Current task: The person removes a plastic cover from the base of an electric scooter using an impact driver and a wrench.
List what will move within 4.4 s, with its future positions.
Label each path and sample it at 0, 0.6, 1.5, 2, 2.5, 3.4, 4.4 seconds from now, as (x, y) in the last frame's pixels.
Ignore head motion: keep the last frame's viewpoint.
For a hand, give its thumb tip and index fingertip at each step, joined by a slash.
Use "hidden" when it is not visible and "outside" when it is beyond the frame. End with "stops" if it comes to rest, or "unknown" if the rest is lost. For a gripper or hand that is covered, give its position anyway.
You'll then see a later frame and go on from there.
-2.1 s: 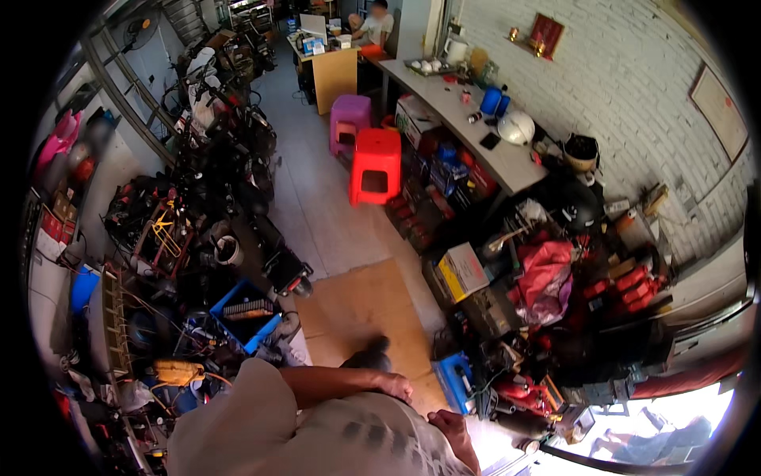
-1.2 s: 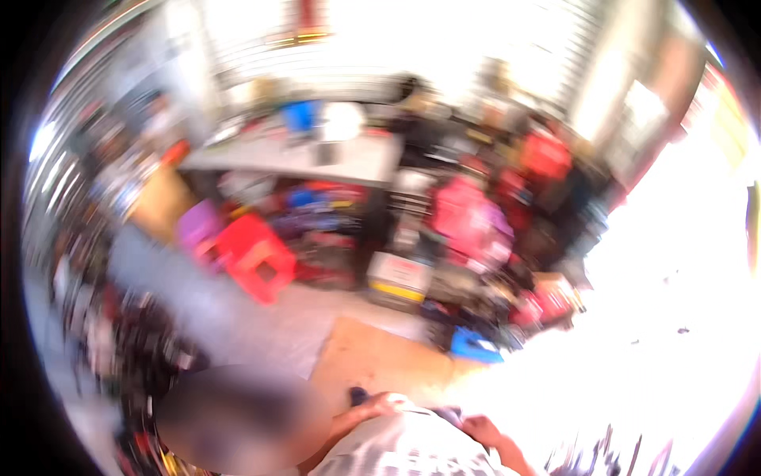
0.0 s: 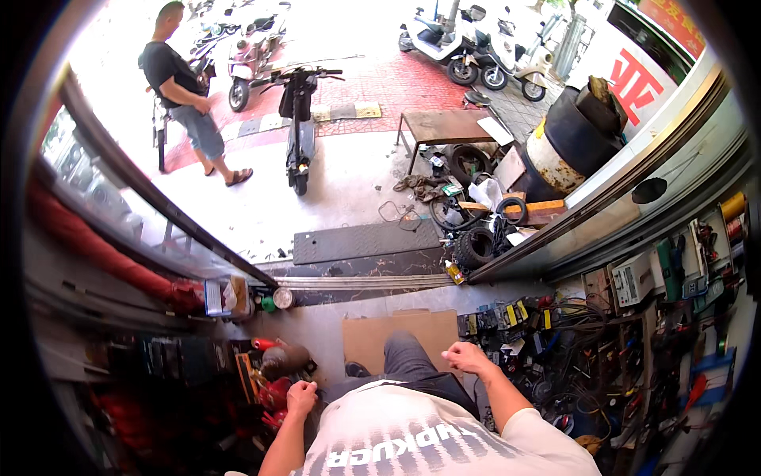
left hand: (313, 385)/(313, 391) (302, 309)/(300, 317) (345, 66)/(343, 69) (343, 91)/(339, 96) (363, 61)/(362, 64) (429, 58)/(428, 60) (448, 75)/(448, 79)
right hand: (443, 356)/(448, 360) (439, 260)/(443, 270) (418, 178)/(413, 186) (431, 63)/(430, 70) (430, 111)/(425, 113) (496, 87)/(493, 90) (504, 73)/(504, 77)

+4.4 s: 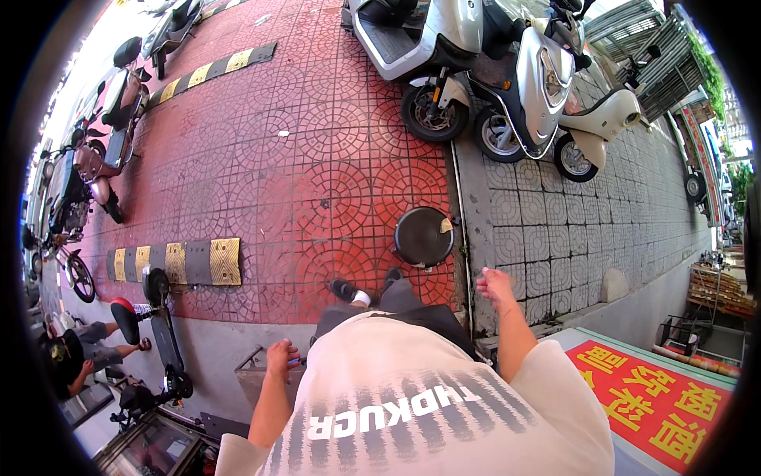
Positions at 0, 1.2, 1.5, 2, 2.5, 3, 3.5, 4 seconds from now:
left hand: (286, 340)/(290, 343) (323, 412)/(330, 411) (331, 410)/(338, 407) (269, 394)/(277, 393) (238, 413)/(245, 411) (226, 408)/(232, 405) (199, 401)/(204, 398) (220, 417)/(221, 415)
right hand: (484, 268)/(482, 274) (340, 232)/(349, 235) (274, 241)/(284, 239) (283, 254)/(294, 255) (189, 257)/(198, 256) (200, 265)/(206, 260) (140, 311)/(145, 307) (122, 377)/(126, 373)

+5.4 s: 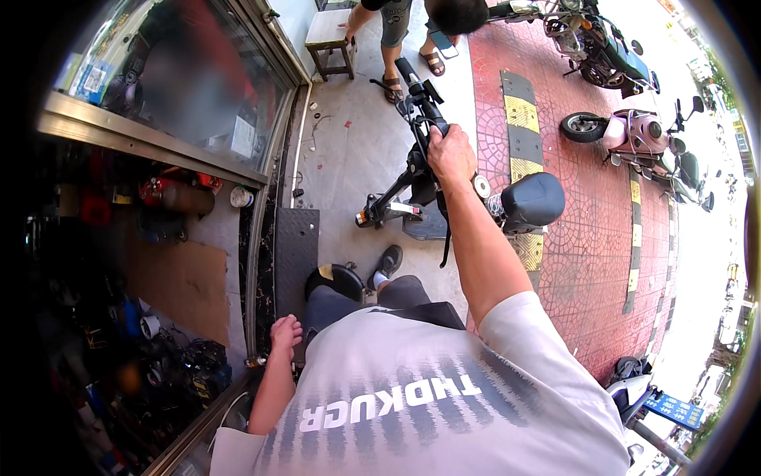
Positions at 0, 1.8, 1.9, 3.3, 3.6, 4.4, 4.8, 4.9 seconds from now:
black electric scooter with seat: (426, 218) (464, 213) (464, 215) (457, 228) (457, 228) (461, 219) (495, 232) (501, 234)
left hand: (293, 317)/(295, 318) (421, 180)/(426, 162) (420, 180)/(426, 162) (536, 176)/(529, 171) (561, 214)/(555, 204) (559, 227)/(559, 217) (575, 215)/(579, 208) (576, 214)/(584, 212)
right hand: (434, 129)/(451, 136) (453, 246)/(458, 255) (451, 249)/(456, 261) (437, 265)/(421, 284) (436, 231)/(418, 234) (449, 181)/(435, 156) (511, 192)/(498, 181) (525, 195)/(512, 188)

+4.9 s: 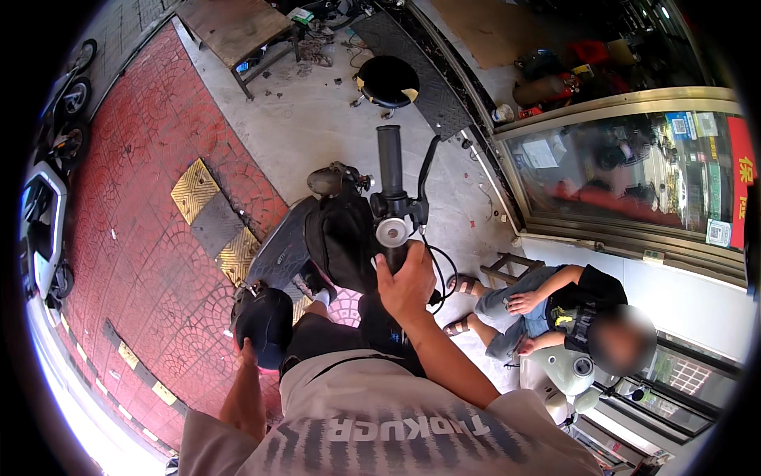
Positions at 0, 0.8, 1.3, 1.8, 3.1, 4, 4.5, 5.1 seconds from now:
black electric scooter with seat: (285, 248) (249, 244) (264, 151) (263, 79) (275, 38) (277, 48) (280, 46) (286, 41)
left hand: (249, 336)/(241, 347) (169, 259)/(187, 281) (161, 150)/(176, 169) (231, 214)/(245, 214) (281, 124)/(289, 122) (286, 139)/(296, 137) stops
right hand: (379, 257)/(401, 246) (319, 314)/(309, 294) (307, 186)/(301, 161) (304, 20)/(306, 6) outside outside stops

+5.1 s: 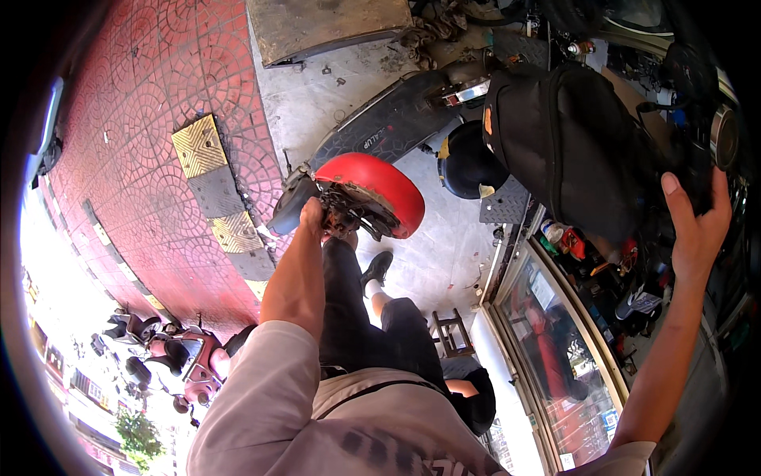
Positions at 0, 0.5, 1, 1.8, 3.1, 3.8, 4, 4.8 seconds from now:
black electric scooter with seat: (383, 125) (413, 118) (392, 107) (587, 60) outside hidden hidden hidden
left hand: (319, 199)/(329, 201) (310, 197)/(323, 203) (290, 191)/(287, 204) (233, 170)/(252, 180) (195, 82)/(201, 100) (216, 37)/(218, 52) (213, 41)/(218, 58) (196, 18)/(206, 53)
right hand: (672, 174)/(692, 137) (683, 178)/(692, 170) (660, 211)/(668, 199) unknown

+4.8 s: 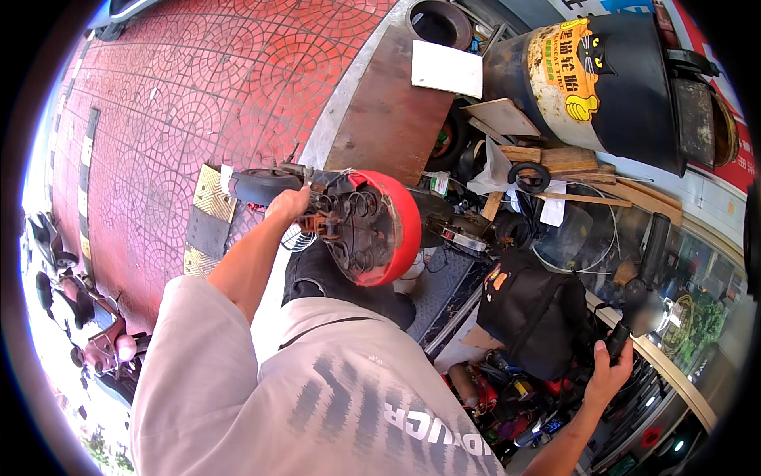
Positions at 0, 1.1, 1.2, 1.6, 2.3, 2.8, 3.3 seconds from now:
black electric scooter with seat: (410, 208) (358, 184) (359, 184) (357, 183) (360, 182) (372, 191) (372, 194)
left hand: (305, 186)/(293, 202) (313, 188)/(303, 183) (311, 188)/(302, 183) (299, 198)/(295, 193) (297, 199)/(308, 185) (298, 198)/(305, 187) (315, 235)/(305, 225)
right hand: (603, 342)/(612, 332) (377, 208)/(400, 177) (377, 208)/(400, 176) (378, 207)/(400, 175) (384, 207)/(406, 175) (425, 194)/(448, 188) (445, 175)/(449, 195)

